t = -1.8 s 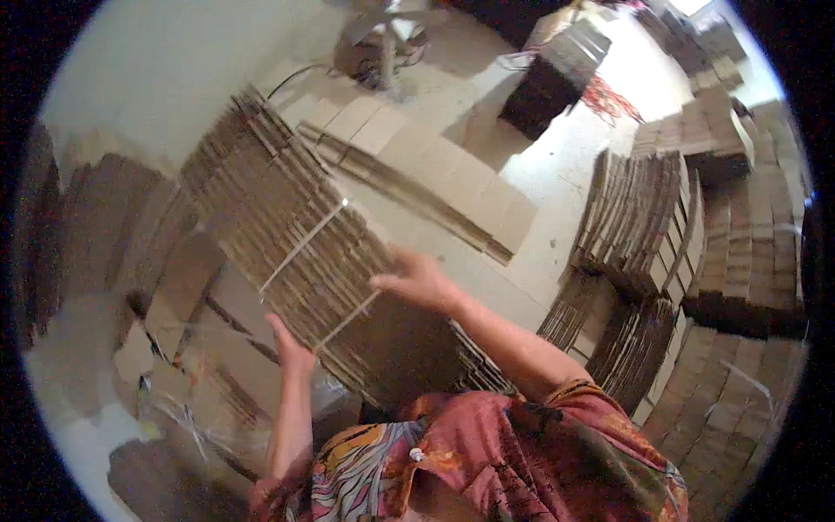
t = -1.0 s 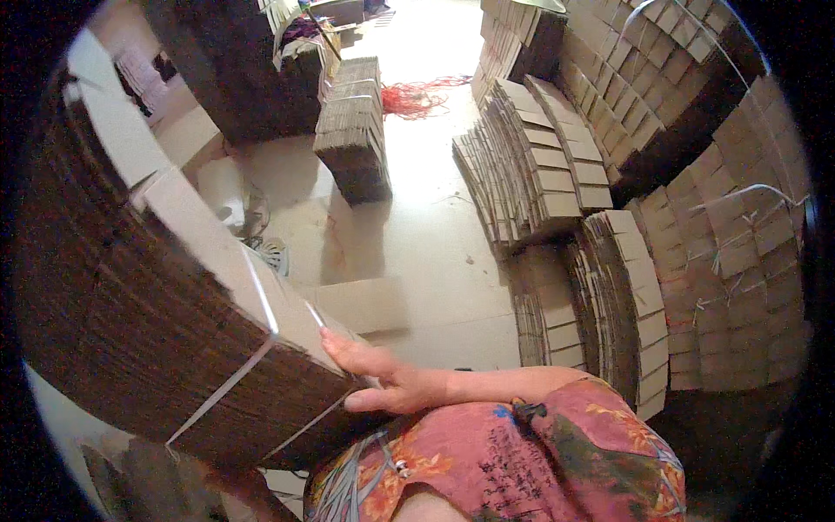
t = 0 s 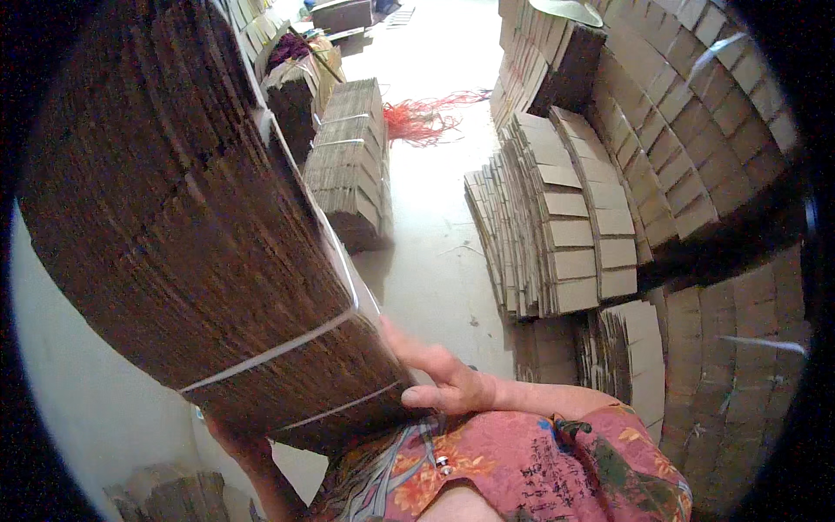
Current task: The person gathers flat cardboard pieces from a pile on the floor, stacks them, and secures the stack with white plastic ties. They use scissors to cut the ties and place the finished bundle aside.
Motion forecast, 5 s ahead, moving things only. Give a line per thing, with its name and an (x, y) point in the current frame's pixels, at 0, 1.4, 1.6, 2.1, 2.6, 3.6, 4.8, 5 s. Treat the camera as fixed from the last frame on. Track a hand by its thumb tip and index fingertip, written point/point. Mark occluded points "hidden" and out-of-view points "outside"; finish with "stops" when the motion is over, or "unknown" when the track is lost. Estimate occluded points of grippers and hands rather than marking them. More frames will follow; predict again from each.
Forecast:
tied bundle of flat cardboard: (215, 254) (318, 127) (336, 142) (356, 152) (349, 143) (354, 162) stops
left hand: (207, 406)/(211, 382) (278, 82)/(275, 91) (307, 107)/(292, 111) (324, 117)/(304, 112) (320, 155)/(303, 149) (424, 333)/(429, 330) (529, 412)/(532, 407) (505, 458)/(507, 454)
right hand: (405, 394)/(384, 337) (338, 85)/(342, 91) (347, 114)/(355, 118) (359, 120)/(361, 118) (338, 137)/(337, 119) unknown

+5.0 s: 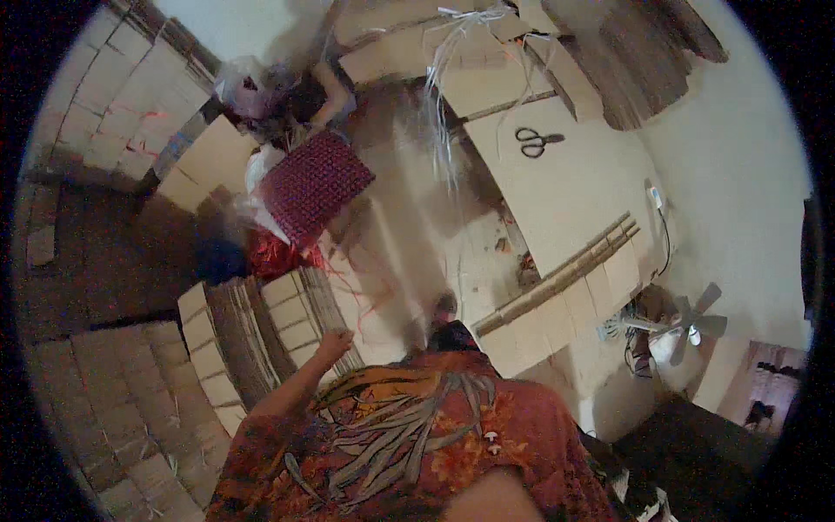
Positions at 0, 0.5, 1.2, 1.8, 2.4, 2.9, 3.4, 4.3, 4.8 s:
bunch of white plastic ties: (447, 65) (447, 65) (447, 65) (475, 54) (519, 126) (538, 97) (555, 93) (541, 70) (520, 40)
left hand: (356, 337)/(354, 335) (402, 186)/(397, 186) (447, 56)/(432, 37) (479, 55)/(483, 55) (473, 81)/(485, 83) (553, 35)/(558, 50) (577, 22)/(587, 43) (559, 12)/(566, 22) outside

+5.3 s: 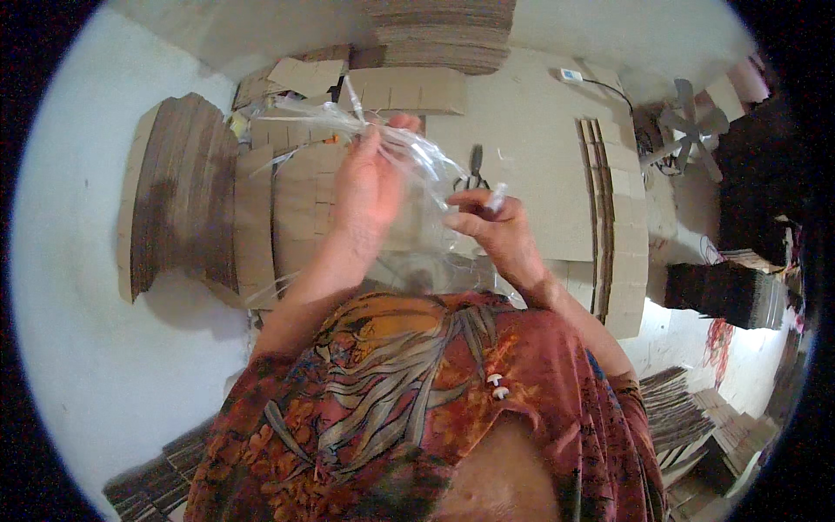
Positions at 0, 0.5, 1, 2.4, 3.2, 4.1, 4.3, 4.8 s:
bunch of white plastic ties: (407, 150) (399, 162) (434, 172) (497, 216) (504, 218) (524, 227) (526, 229) (544, 230)
left hand: (370, 126)/(383, 120) (390, 137)/(398, 140) (428, 157)/(442, 166) (480, 213)/(481, 207) (486, 217)/(487, 213) (492, 221)/(499, 214) (493, 229)/(496, 223) (496, 238)/(501, 230)
right hand: (456, 215)/(455, 211) (494, 193)/(493, 207) (526, 204)/(521, 209) (503, 222)/(500, 224) (519, 222)/(513, 226) (535, 218)/(529, 233) (536, 220)/(529, 237) (566, 215)/(552, 219)

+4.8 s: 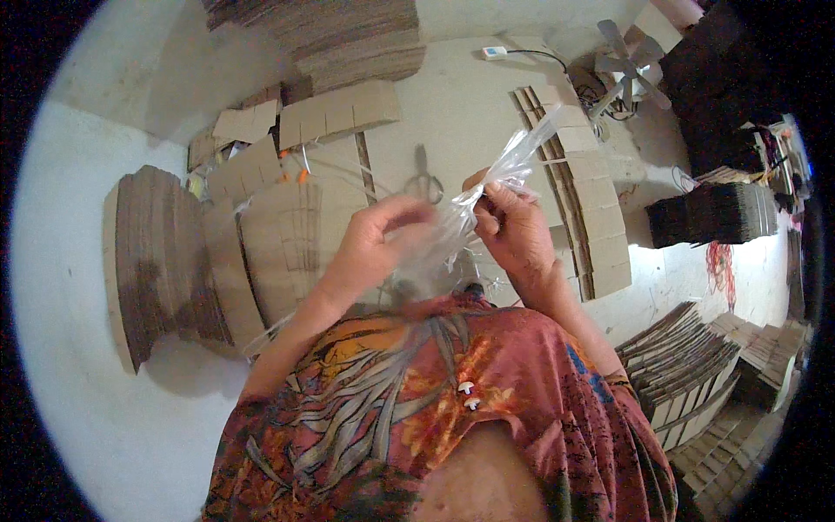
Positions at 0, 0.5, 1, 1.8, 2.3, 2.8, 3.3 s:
bunch of white plastic ties: (470, 202) (492, 200) (503, 185) (519, 180) (477, 156) (511, 159) (467, 138)
single white plastic tie: hidden hidden (356, 230) (219, 290) (221, 327) (205, 411) (198, 338)
left hand: (423, 224)/(427, 215) (404, 231)/(408, 233) (357, 220)/(354, 223) (183, 271)/(185, 271) (173, 312)/(173, 314) (133, 423)/(135, 426) (149, 322)/(148, 317)
right hand: (489, 182)/(476, 189) (538, 160)/(519, 161) (536, 156)/(539, 165) (581, 147)/(579, 152) (512, 105)/(506, 110) (544, 102)/(542, 103) (492, 81)/(485, 83)

